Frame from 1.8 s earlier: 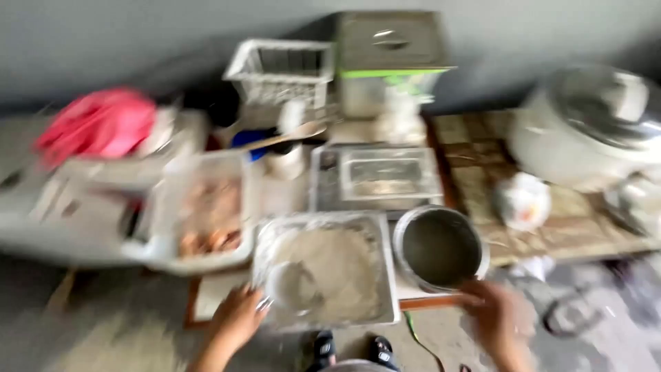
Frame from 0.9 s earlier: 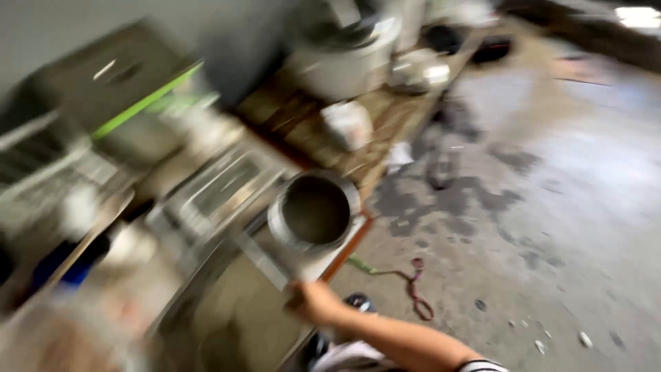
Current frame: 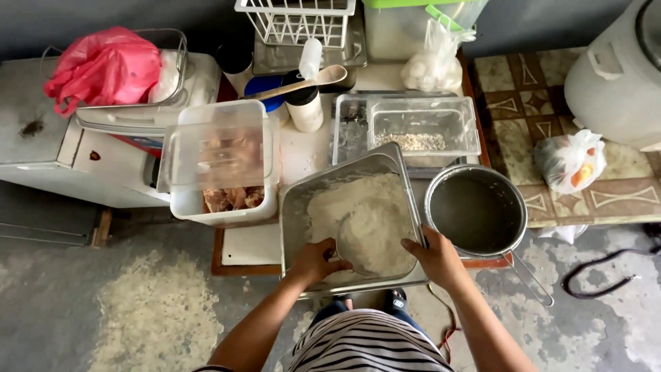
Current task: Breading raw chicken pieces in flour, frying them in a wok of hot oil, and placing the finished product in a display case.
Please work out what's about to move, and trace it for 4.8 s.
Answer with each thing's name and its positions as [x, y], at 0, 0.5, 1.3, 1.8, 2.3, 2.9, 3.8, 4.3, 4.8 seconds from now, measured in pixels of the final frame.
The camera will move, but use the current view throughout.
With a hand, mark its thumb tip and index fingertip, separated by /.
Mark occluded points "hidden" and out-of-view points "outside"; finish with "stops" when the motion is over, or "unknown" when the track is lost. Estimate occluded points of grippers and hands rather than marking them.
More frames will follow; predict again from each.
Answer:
small mesh sieve: [368, 240] [369, 226] [367, 220] [377, 239] [366, 226] [365, 233] [361, 238] [343, 215] [343, 215]
left hand: [350, 266]/[332, 258] [353, 251]/[334, 248] [352, 248]/[332, 244] [355, 268]/[336, 258] [348, 255]/[332, 248] [348, 263]/[333, 251] [344, 267]/[323, 260] [337, 249]/[313, 250] [331, 251]/[323, 229]
right hand: [405, 242]/[420, 249] [412, 231]/[417, 245] [416, 229]/[418, 245] [421, 229]/[420, 243] [418, 231]/[420, 246] [418, 229]/[421, 246] [417, 227]/[422, 245] [420, 226]/[423, 243] [418, 229]/[434, 248]

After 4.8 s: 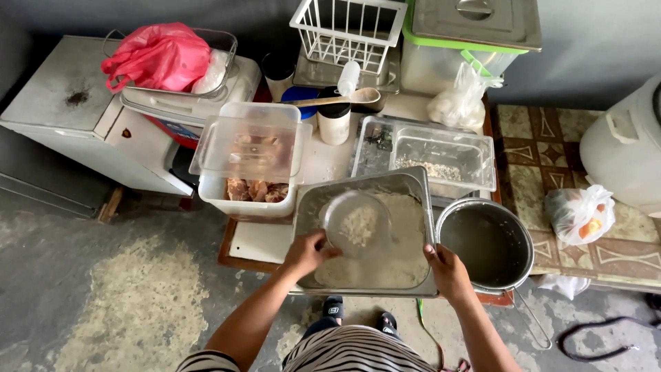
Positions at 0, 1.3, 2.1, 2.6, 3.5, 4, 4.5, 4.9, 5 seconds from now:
small mesh sieve: [356, 221] [352, 240] [345, 237] [410, 142] [410, 168] [349, 253] [400, 255] [393, 240] [393, 254]
left hand: [340, 253]/[335, 232] [338, 269]/[316, 263] [324, 262]/[315, 256] [381, 167]/[380, 163] [383, 183]/[368, 176] [333, 266]/[323, 260] [390, 272]/[368, 270] [376, 265]/[356, 260] [375, 267]/[355, 260]
right hand: [425, 246]/[438, 266] [426, 246]/[428, 265] [424, 254]/[437, 271] [442, 280]/[432, 294] [455, 294]/[448, 301] [415, 266]/[422, 276] [422, 262]/[431, 275] stops

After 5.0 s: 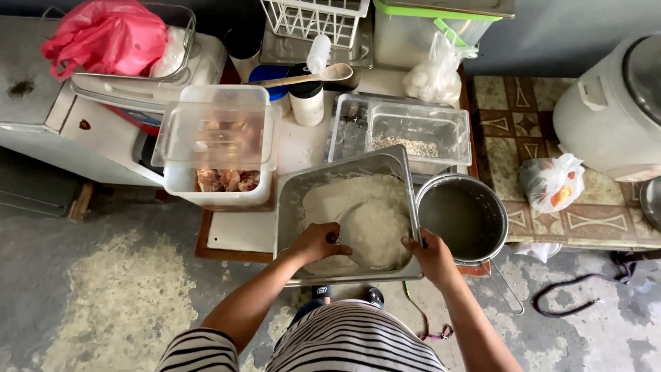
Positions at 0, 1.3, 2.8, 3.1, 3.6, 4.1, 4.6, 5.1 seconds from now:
steel pan of flour: [348, 217] [362, 210] [349, 221] stops
small mesh sieve: [371, 235] [356, 226] [355, 220] [354, 231] [340, 221] [334, 218] [340, 239] [337, 236]
left hand: [353, 248]/[333, 243] [338, 253]/[321, 249] [336, 253]/[319, 245] [334, 248]/[319, 240] [327, 248]/[309, 243] [325, 253]/[304, 248] [324, 257]/[302, 251] [323, 257]/[299, 252]
right hand: [404, 239]/[412, 248] [421, 219]/[433, 214] [411, 239]/[417, 253] stops

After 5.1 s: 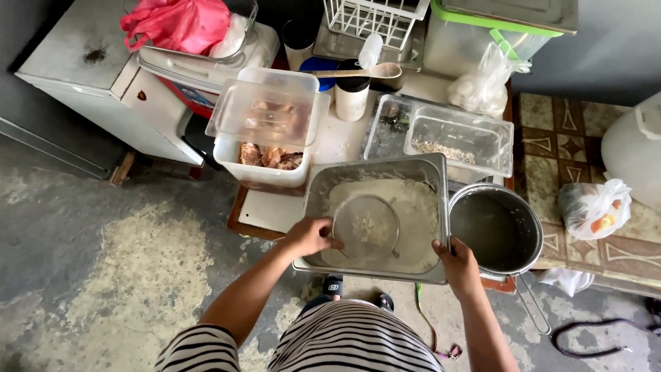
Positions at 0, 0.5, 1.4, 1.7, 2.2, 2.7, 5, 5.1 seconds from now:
steel pan of flour: [374, 219] [375, 220] [366, 206] [366, 206] [366, 206] [366, 206] hidden hidden
small mesh sieve: [366, 227] [364, 216] [448, 133] [445, 135] [446, 135] [406, 165] [402, 229] [399, 224]
left hand: [350, 246]/[327, 237] [346, 240]/[325, 233] [413, 140]/[424, 138] [414, 141]/[425, 139] [412, 142]/[422, 141] [377, 186]/[365, 185] [379, 246]/[359, 239] [377, 242]/[357, 236]
right hand: [435, 241]/[440, 255] [436, 243]/[439, 257] [473, 302]/[457, 308] [461, 359]/[473, 365] [503, 352]/[483, 360] unknown

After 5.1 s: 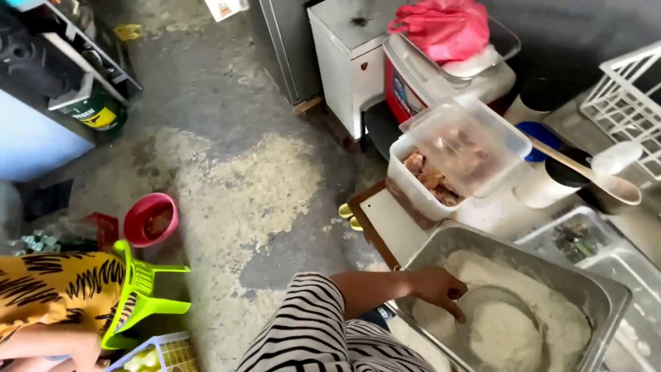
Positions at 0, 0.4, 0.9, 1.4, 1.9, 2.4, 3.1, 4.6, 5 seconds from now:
steel pan of flour: hidden hidden [504, 313] [492, 298] [488, 301] [485, 301] [484, 300] [477, 299] [473, 300]
small mesh sieve: [499, 329] [501, 321] [504, 303] [496, 315] [491, 315] [494, 291] [488, 294] [470, 296] [476, 270]
left hand: [464, 322]/[447, 300] [464, 313]/[449, 295] [469, 300]/[451, 280] [461, 310]/[450, 289] [461, 312]/[450, 287] [461, 295]/[448, 274] [457, 294]/[443, 274] [439, 292]/[429, 273] [443, 277]/[435, 263]

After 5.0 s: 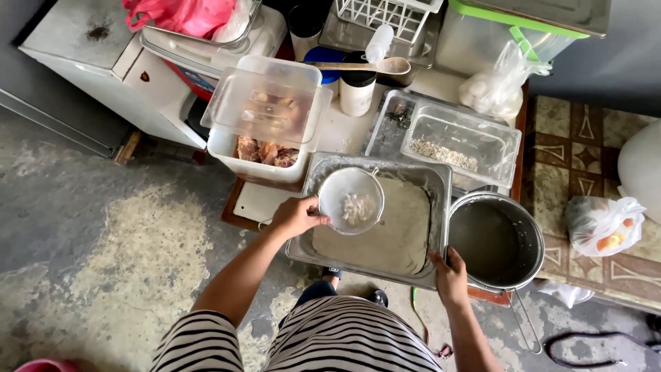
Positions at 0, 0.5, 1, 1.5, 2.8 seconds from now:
small mesh sieve: [351, 200] [412, 139] [461, 144] [453, 153] outside
clear plastic tub of flour crumbs: [461, 144] [461, 144] [461, 144] [461, 144] outside
left hand: [333, 226]/[321, 219] [382, 160]/[369, 154] [424, 140]/[433, 145] [402, 143]/[395, 144] outside

